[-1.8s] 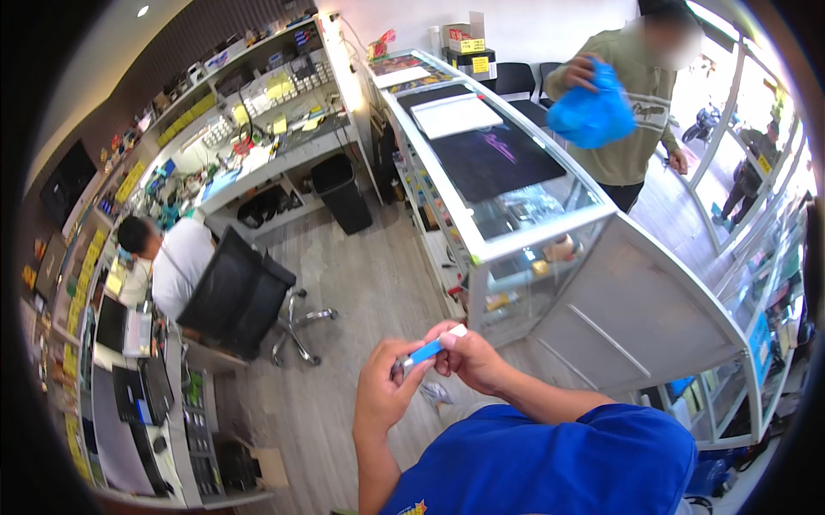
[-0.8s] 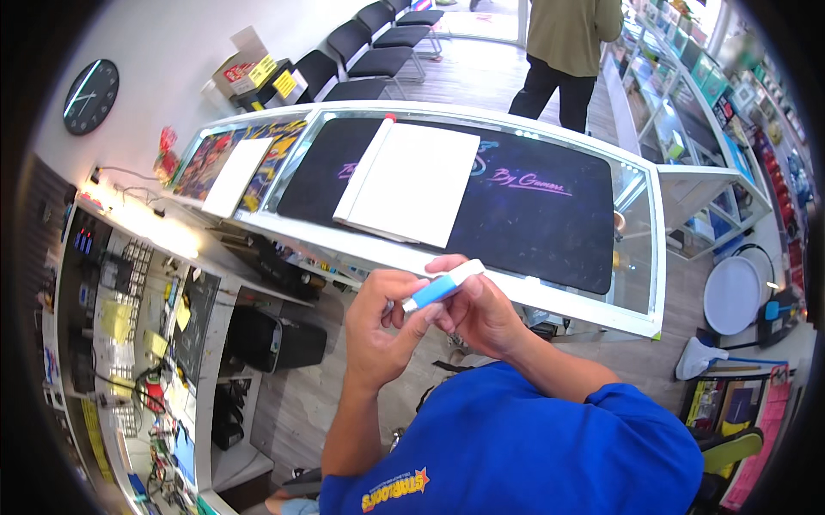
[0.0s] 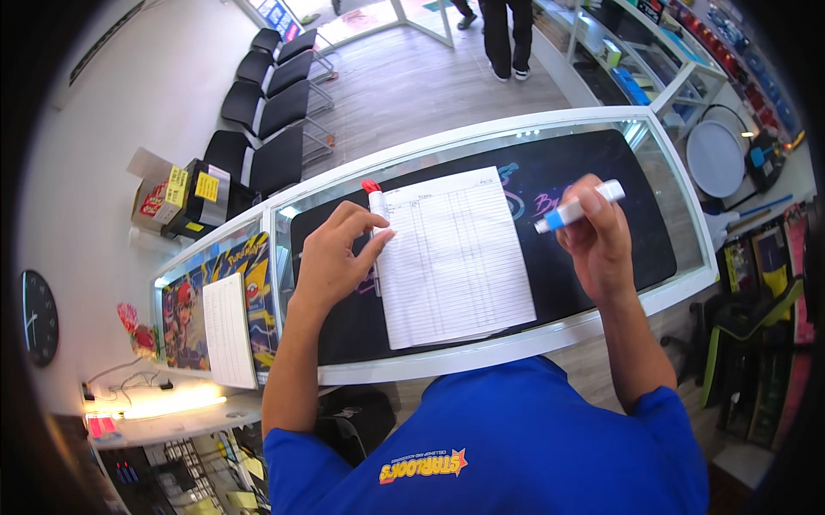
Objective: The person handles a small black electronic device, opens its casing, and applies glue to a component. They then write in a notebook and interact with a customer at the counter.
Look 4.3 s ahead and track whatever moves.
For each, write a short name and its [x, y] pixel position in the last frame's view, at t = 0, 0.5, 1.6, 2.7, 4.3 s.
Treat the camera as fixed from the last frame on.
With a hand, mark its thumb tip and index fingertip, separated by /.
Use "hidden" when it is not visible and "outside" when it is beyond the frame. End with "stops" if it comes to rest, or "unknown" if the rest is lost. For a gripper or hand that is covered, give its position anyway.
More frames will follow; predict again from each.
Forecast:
white and blue correction tape dispenser: [580, 207] [443, 194] [462, 205] [545, 221] [529, 195]
clear uncapped ballpoint pen: hidden [321, 245] [321, 245] hidden [454, 188]
left hand: [391, 242]/[386, 230] [393, 277]/[402, 257] [388, 269]/[395, 259] [435, 259]/[460, 180] [393, 259]/[376, 200]
right hand: [581, 191]/[570, 205] [389, 198]/[415, 190] [390, 211]/[415, 201] [398, 225]/[390, 196] [388, 205]/[404, 213]

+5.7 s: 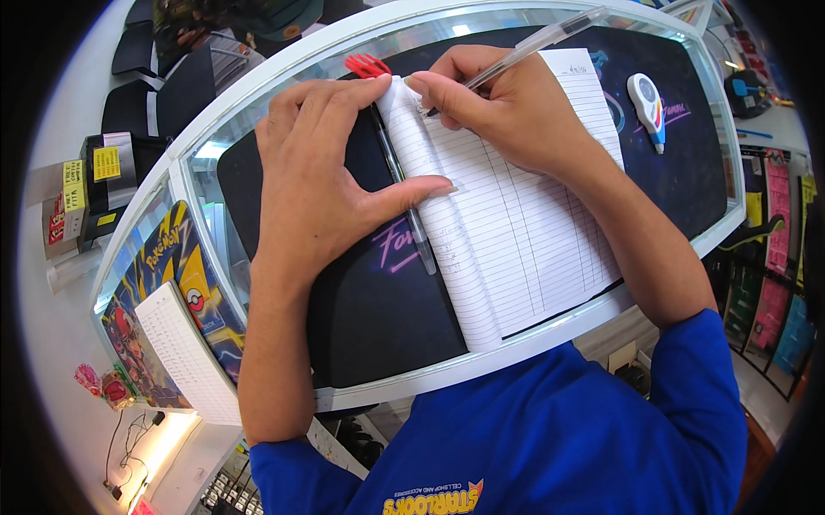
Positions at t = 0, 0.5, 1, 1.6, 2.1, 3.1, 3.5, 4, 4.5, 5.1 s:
clear uncapped ballpoint pen: [518, 58] [507, 57] [493, 61] [496, 61] [490, 66] [489, 69] [488, 69] [493, 63] [573, 70] [562, 65]
right hand: [418, 89]/[432, 101] [416, 90]/[430, 102] [423, 80]/[444, 105] [422, 74]/[441, 98] [426, 84]/[445, 103] [430, 78]/[451, 102] [432, 81]/[455, 101] [432, 72]/[459, 96] [476, 74]/[482, 92] [468, 81]/[475, 96]

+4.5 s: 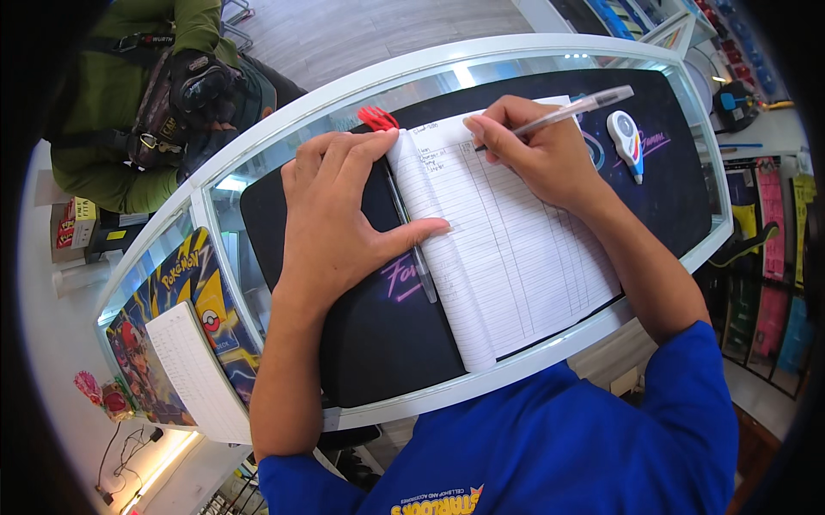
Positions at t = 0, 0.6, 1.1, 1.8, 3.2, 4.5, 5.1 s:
clear uncapped ballpoint pen: [554, 118] [545, 114] [546, 113] [544, 107] [540, 106] [529, 109] [519, 114]
right hand: [470, 127]/[477, 141] [464, 134]/[470, 145] [461, 136]/[472, 141] [461, 133]/[467, 142] [458, 134]/[468, 144] [456, 138]/[465, 141] [463, 125]/[477, 142]

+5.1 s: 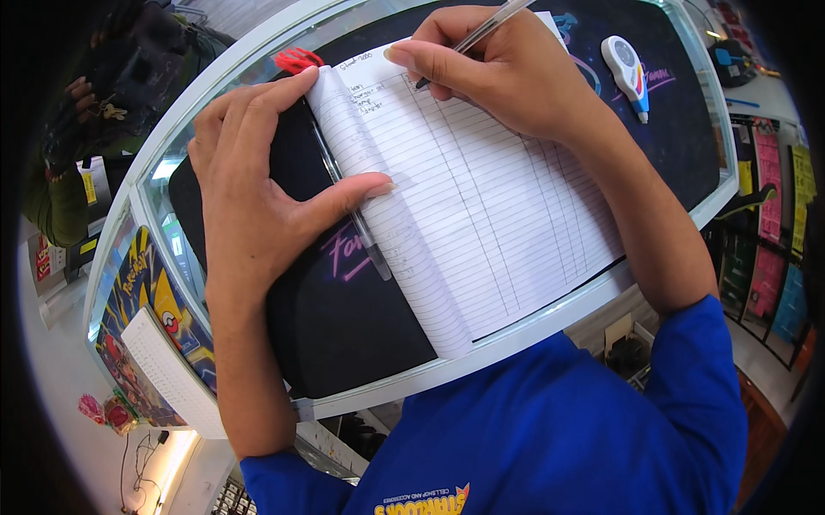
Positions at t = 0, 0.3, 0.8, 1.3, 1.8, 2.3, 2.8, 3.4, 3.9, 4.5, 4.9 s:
clear uncapped ballpoint pen: [485, 30] [487, 35] [482, 40] outside outside outside [559, 87] hidden [767, 120] [638, 146] [621, 246]
dark capped ballpoint pen: [344, 191] [344, 191] [344, 191] [344, 191] [344, 191] [396, 283] [357, 295] [440, 228] [692, 36] [628, 40] [610, 88]
left hand: [370, 186]/[313, 75] [371, 187]/[314, 76] [365, 186]/[310, 77] [325, 146]/[307, 99] [345, 233]/[363, 203] [373, 279]/[383, 273] [365, 294]/[355, 255] [481, 217]/[452, 147] [496, 264]/[481, 228] [504, 265]/[482, 250] [497, 307]/[473, 309]
right hand: [407, 50]/[432, 71] [407, 48]/[433, 71] [408, 45]/[436, 70] outside/[487, 54] outside/[457, 7] outside [446, 31]/[416, 22] [529, 139]/[426, 144] outside/[606, 20] [587, 8]/[565, 82] [462, 58]/[456, 92]

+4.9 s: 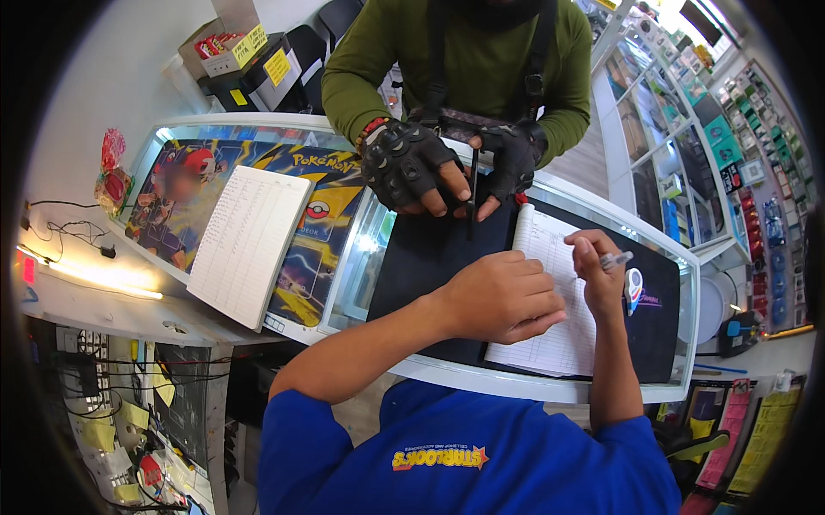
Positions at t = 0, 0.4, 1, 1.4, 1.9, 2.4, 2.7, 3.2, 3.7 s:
clear uncapped ballpoint pen: [611, 260] [645, 249] [538, 286] [531, 250] stops
dark capped ballpoint pen: [617, 259] [642, 251] [450, 304] [476, 314] stops
black smartphone: [472, 194] [472, 194] [472, 194] [472, 194] [469, 192] [467, 213] [475, 295] [566, 326] [574, 302]
left hand: [554, 319]/[550, 310] [456, 263]/[449, 244] [432, 262]/[424, 242] [469, 250]/[443, 221] [476, 207]/[450, 214] [442, 242]/[427, 250] [404, 330]/[406, 313] [515, 282]/[536, 237] [544, 294]/[538, 234]
right hand: [582, 239]/[569, 251] [607, 220]/[598, 218] [466, 305]/[443, 280] [504, 272]/[504, 251] [525, 270]/[519, 257] [531, 262]/[525, 252] [587, 212]/[527, 221] [561, 310]/[510, 290] [558, 304]/[538, 269]

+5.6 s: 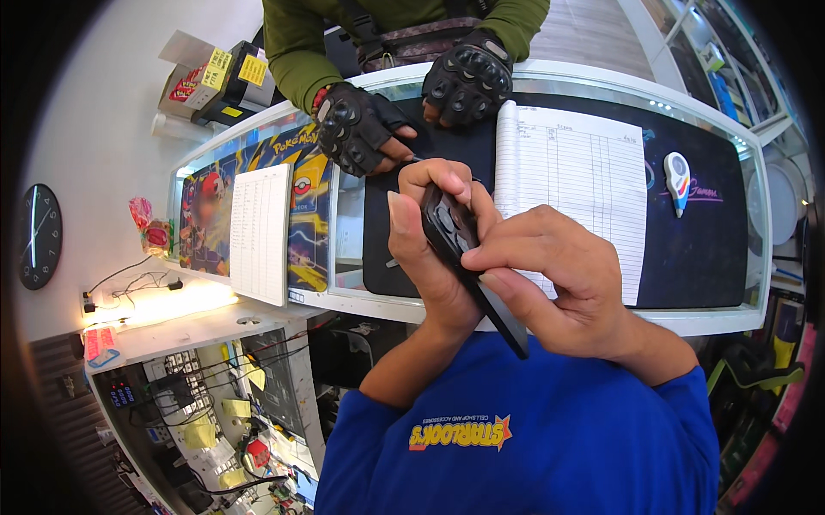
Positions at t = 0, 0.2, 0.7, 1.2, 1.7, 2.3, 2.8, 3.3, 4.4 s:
black smartphone: [472, 268] [470, 268] [477, 278] [482, 288] [478, 288] [474, 287] [474, 288] [478, 289] [484, 272]
left hand: [366, 197]/[450, 183] [376, 194]/[455, 185] [401, 213]/[472, 201] [414, 228]/[486, 211] [413, 233]/[484, 214] [430, 258]/[488, 213] [409, 226]/[484, 210] [414, 235]/[487, 215] [484, 250]/[473, 200]
right hand: [493, 278]/[474, 262] [496, 280]/[473, 262] [496, 279]/[474, 261] [498, 280]/[480, 260] [503, 277]/[480, 261] [510, 294]/[487, 285] [506, 297]/[478, 283] [502, 290]/[477, 279] [526, 280]/[524, 274]

